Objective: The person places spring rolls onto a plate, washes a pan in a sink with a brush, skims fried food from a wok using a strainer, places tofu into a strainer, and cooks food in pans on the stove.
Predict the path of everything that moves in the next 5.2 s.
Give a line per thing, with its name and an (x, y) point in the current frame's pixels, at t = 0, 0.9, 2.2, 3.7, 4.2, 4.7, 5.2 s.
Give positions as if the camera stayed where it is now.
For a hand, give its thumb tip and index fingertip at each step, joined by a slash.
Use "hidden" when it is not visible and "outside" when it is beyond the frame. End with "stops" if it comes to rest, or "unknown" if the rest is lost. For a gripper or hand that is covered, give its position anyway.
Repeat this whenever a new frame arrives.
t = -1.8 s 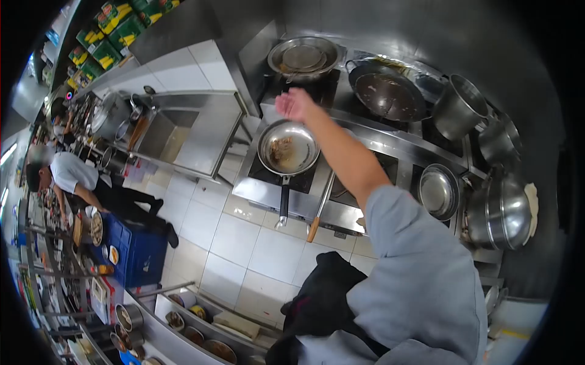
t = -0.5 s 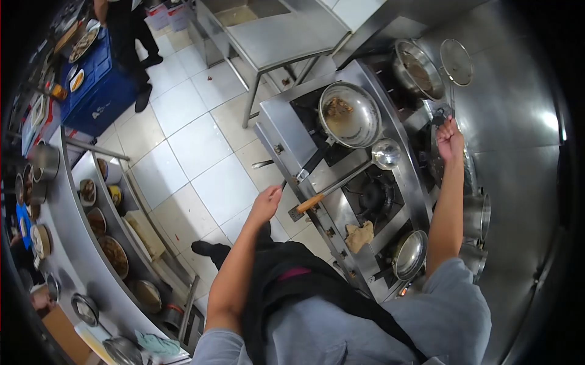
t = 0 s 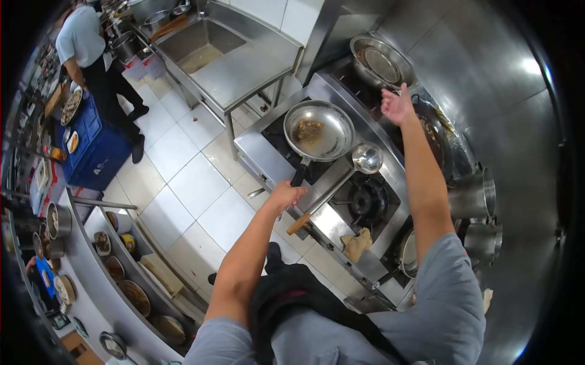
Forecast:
steel frying pan with black handle: (318, 131) (147, 75) (191, 49) (199, 42) (205, 43) (197, 41) (191, 38)
left hand: (306, 191)/(298, 194) (119, 128)/(114, 135) (124, 69)/(126, 73) (155, 35)/(157, 28) (153, 30)/(156, 25) (158, 33)/(159, 34) (165, 36)/(169, 34)
right hand: (399, 86)/(386, 90) (132, 138)/(131, 152) (174, 55)/(175, 56) (174, 60)/(182, 59) (175, 60)/(186, 60) (168, 57)/(178, 58) (165, 54)/(173, 54)

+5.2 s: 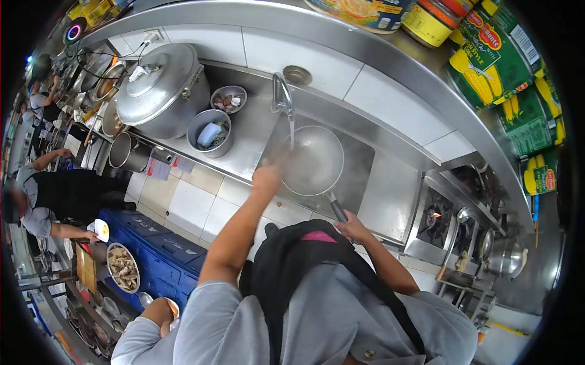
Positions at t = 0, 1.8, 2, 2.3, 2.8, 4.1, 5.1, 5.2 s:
steel frying pan with black handle: (311, 161) (341, 150) (357, 152) (423, 190) (443, 221) stops
small round mesh skimmer: hidden hidden hidden hidden (492, 169) (503, 174) (500, 200) (502, 203)
bamboo wok brush: (282, 157) (239, 142) (241, 141) (243, 140) stops
left hand: (283, 177)/(281, 168) (269, 133)/(268, 128) (280, 110)/(284, 112) (285, 95)/(291, 99) (331, 258)/(329, 257) (489, 186)/(489, 186) (492, 207)/(492, 209) (494, 211)/(493, 213)
right hand: (335, 224)/(336, 215) (369, 224)/(373, 218) (373, 238)/(378, 232) (395, 254)/(398, 254) (425, 259)/(427, 258) (417, 327)/(413, 327) (449, 269)/(447, 267) (449, 269)/(446, 267)

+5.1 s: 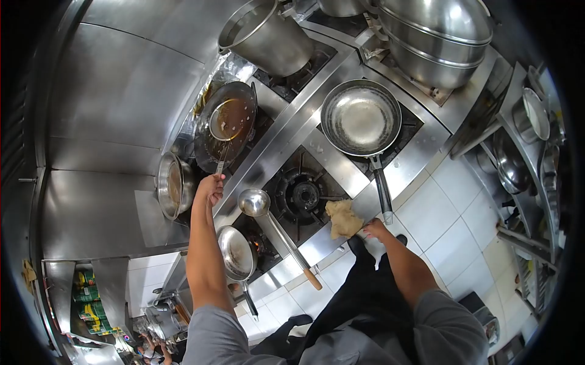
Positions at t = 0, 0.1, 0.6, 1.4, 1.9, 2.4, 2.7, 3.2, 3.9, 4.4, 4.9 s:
small round mesh skimmer: (229, 120) (232, 118) (219, 136) (228, 123) (233, 118) (171, 151) (185, 147) (209, 126) (166, 155) (206, 135) (202, 130)
left hand: (218, 175)/(222, 177) (220, 177)/(224, 179) (199, 200)/(202, 203) (219, 176)/(221, 179) (221, 180)/(222, 184) (184, 197)/(185, 198) (204, 180)/(205, 181) (231, 171)/(234, 171) (188, 197)/(187, 198) (217, 173)/(220, 175) (219, 174)/(224, 173)
right hand: (362, 227)/(363, 224) (363, 226)/(363, 223) (354, 234)/(360, 231) (354, 232)/(360, 230) (359, 237)/(365, 234) (422, 270)/(423, 268) (437, 285)/(435, 283) (457, 239)/(455, 236) (446, 253)/(443, 250) (446, 260)/(443, 257) (440, 258)/(439, 255)

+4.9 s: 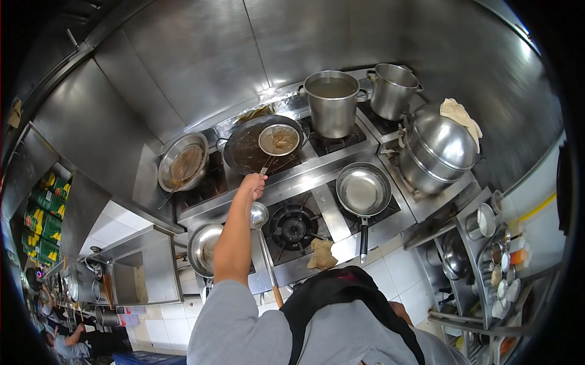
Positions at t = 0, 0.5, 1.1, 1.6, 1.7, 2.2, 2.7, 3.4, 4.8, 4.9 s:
small round mesh skimmer: (279, 140) (225, 137) (262, 139) (278, 144) (277, 147) (270, 137) (254, 129) (261, 146) (250, 136) (257, 135)
left hand: (262, 177)/(266, 178) (217, 179)/(215, 178) (256, 172)/(257, 175) (258, 182)/(261, 184) (253, 186)/(256, 187) (246, 183)/(250, 184) (239, 177)/(242, 178) (240, 182)/(242, 185) (241, 171)/(241, 172) (251, 171)/(253, 173)

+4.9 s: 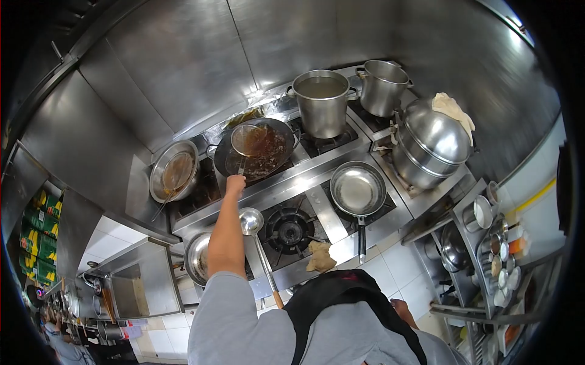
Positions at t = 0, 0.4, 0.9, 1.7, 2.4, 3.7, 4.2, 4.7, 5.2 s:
small round mesh skimmer: (248, 140) (269, 144) (240, 127) (218, 142) (137, 301) (180, 167) stops
left hand: (243, 178)/(246, 178) (252, 183)/(256, 185) (214, 178)/(220, 179) (230, 205)/(233, 212) (155, 319)/(153, 321) (200, 322)/(208, 313) outside outside (225, 296)/(222, 289)
right hand: (391, 302)/(389, 300) (387, 302)/(385, 302) (385, 296)/(383, 295) (384, 279)/(382, 279) (354, 315)/(356, 315) (351, 287)/(353, 287) (318, 275)/(320, 275) (319, 274)/(318, 275) (327, 290)/(331, 283)

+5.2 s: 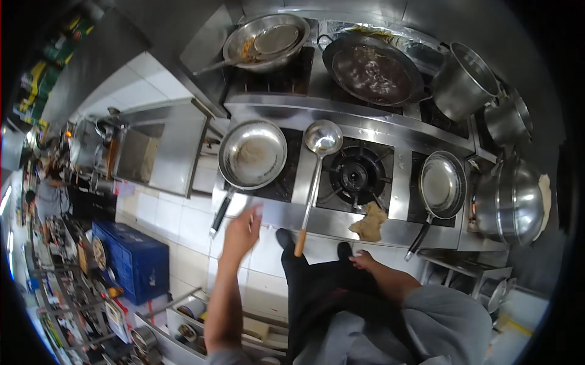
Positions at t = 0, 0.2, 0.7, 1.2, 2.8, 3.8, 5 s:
large long-handled mesh strainer: (271, 44) (271, 44) (271, 44) (270, 41) (119, 157) (297, 277) outside
left hand: (259, 217)/(260, 207) (230, 86)/(232, 84) (224, 55)/(222, 59) (219, 67)/(218, 66) (119, 199)/(115, 192) (231, 311)/(238, 303) outside
right hand: (349, 257)/(355, 253) (364, 275)/(364, 273) (320, 336)/(318, 335) (316, 320)/(316, 318) (293, 338)/(293, 334) outside outside

